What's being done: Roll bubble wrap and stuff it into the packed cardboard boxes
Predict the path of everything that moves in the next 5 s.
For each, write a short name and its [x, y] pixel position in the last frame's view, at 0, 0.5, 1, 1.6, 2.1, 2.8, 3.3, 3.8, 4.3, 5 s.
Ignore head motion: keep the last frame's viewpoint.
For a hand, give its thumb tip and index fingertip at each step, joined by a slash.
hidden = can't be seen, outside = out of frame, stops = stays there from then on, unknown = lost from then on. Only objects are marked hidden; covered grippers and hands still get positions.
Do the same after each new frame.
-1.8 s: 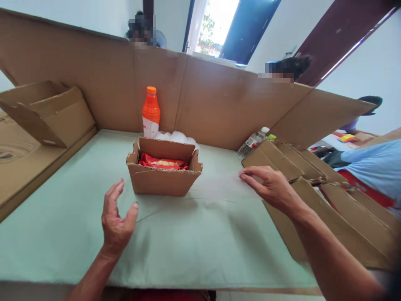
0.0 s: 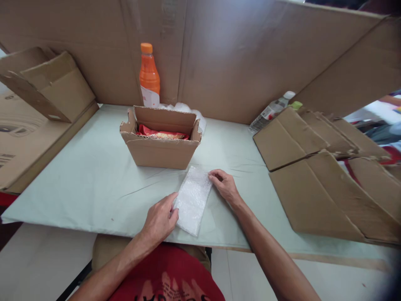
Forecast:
bubble wrap sheet: [192, 199] [191, 201] [191, 201] [192, 211] [208, 211] [203, 211] [201, 206] [203, 205] [203, 203] [206, 211]
left hand: [173, 209]/[178, 195] [170, 212]/[177, 198] [170, 213]/[178, 203] [168, 216]/[173, 205] [181, 193]/[185, 195] [180, 240]/[198, 233] [188, 218]/[193, 203] [187, 219]/[198, 209] [184, 221]/[200, 214] [194, 205]/[198, 196]
right hand: [210, 176]/[207, 175] [204, 177]/[202, 173] [202, 177]/[203, 176] [208, 188]/[207, 183] [225, 215]/[230, 220] [203, 240]/[197, 251] [211, 229]/[216, 211] [208, 218]/[209, 205] [212, 234]/[203, 218] [213, 213]/[214, 202]

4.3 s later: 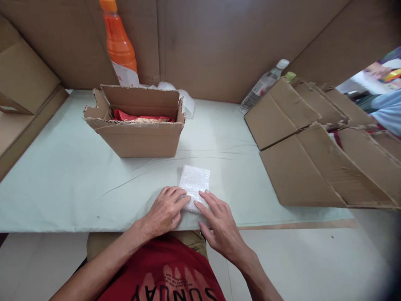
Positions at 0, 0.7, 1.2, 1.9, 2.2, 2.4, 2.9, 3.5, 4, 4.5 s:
cardboard box with red snack packs: [138, 125] [138, 125] [138, 125] [138, 125] [140, 122] [141, 125] [139, 124] [136, 122] [136, 117] [151, 124]
bubble wrap sheet: [194, 189] [197, 197] [193, 202] [187, 187] [201, 111] [149, 102] [145, 127] [142, 135] [141, 146] [141, 146]
left hand: [176, 208]/[191, 200] [185, 192]/[189, 183] [182, 200]/[184, 177] [123, 148]/[120, 120] [114, 143]/[116, 125] [116, 148]/[118, 134] [115, 148]/[118, 135] [114, 145]/[116, 131] [109, 146]/[80, 121] [125, 145]/[114, 132]
right hand: [205, 218]/[194, 204] [204, 198]/[206, 187] [200, 204]/[201, 199] [194, 181]/[195, 179] [209, 116]/[214, 106] [165, 104]/[165, 100] [156, 126]/[155, 126] [154, 132]/[156, 138] [192, 111]/[190, 110] [175, 143]/[180, 139]

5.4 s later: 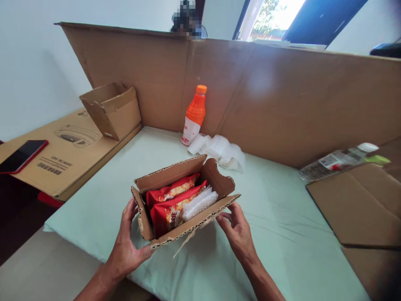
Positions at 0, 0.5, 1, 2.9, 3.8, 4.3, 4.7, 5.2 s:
cardboard box with red snack packs: [183, 205] [184, 205] [189, 201] [76, 140] stops
cardboard box with white and blue snack bags: [379, 274] [379, 274] [379, 274] [379, 274] [379, 274] [297, 254] [262, 245] [234, 239]
left hand: [156, 235]/[134, 200] [163, 239]/[140, 200] [166, 235]/[141, 197] [109, 194]/[96, 180] [206, 228]/[207, 212] [209, 247]/[214, 224] [212, 249]/[212, 224] [174, 258]/[169, 222]
right hand: [218, 211]/[222, 197] [206, 212]/[208, 202] [204, 213]/[207, 204] [150, 198]/[148, 182] unknown

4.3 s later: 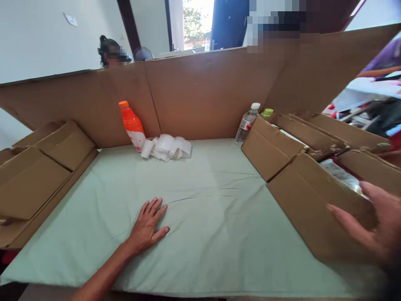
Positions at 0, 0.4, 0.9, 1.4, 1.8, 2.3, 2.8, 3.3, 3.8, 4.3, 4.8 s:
cardboard box with white and blue snack bags: [193, 191] [177, 197] [160, 205] [166, 204] [152, 183] [146, 180] [148, 187] [149, 183] [136, 181] [129, 179] [129, 179]
bubble wrap sheet: hidden hidden hidden hidden hidden hidden [166, 143] [170, 138] [201, 202] [188, 223] [192, 214]
left hand: [166, 226]/[167, 206] [166, 227]/[165, 207] [122, 245]/[117, 218] [134, 228]/[130, 202] [129, 206]/[126, 192] [129, 203]/[128, 201] [130, 208]/[127, 195] [131, 205]/[127, 196] [120, 205]/[111, 191] [152, 254]/[165, 234] [179, 226]/[183, 208]

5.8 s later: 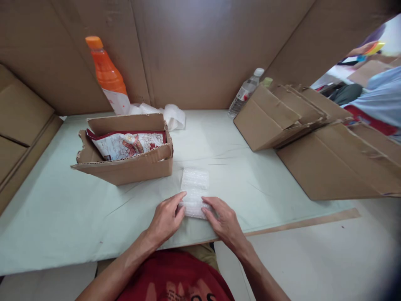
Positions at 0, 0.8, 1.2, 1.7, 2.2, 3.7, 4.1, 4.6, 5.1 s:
cardboard box with white and blue snack bags: [127, 153] [127, 153] [127, 153] [127, 153] [127, 153] [111, 134] [104, 133] [100, 128] [135, 145]
bubble wrap sheet: [194, 194] [193, 201] [193, 208] [193, 200] [182, 213] [135, 147] [140, 155] [135, 154] [140, 153]
left hand: [182, 206]/[187, 193] [179, 207]/[184, 194] [177, 215]/[185, 198] [181, 204]/[179, 189] [183, 218]/[173, 190] [102, 168]/[82, 144] [101, 170]/[80, 146] [101, 172]/[68, 152] [116, 173]/[106, 159]
right hand: [206, 209]/[200, 201] [204, 216]/[200, 206] [197, 215]/[192, 205] [201, 209]/[198, 201] [196, 219]/[197, 201] [135, 142]/[135, 138] [147, 148]/[145, 147] [140, 148]/[140, 146] [167, 164]/[173, 161]

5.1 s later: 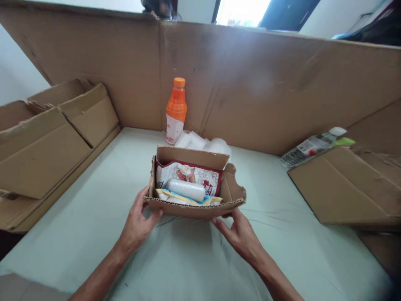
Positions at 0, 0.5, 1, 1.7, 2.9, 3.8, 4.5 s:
cardboard box with white and blue snack bags: [191, 186] [163, 184] [105, 129] [99, 120] [131, 139] stops
cardboard box with white carton: [335, 186] [335, 186] [335, 186] [335, 186] [335, 186] [321, 212] [227, 245]
left hand: [159, 206]/[152, 185] [151, 245]/[138, 214] [127, 167]/[120, 155] [126, 159]/[124, 151] [165, 193]/[162, 182] [219, 274]/[220, 250] [190, 260]/[184, 230]
right hand: [216, 215]/[219, 210] [193, 187]/[194, 175] unknown

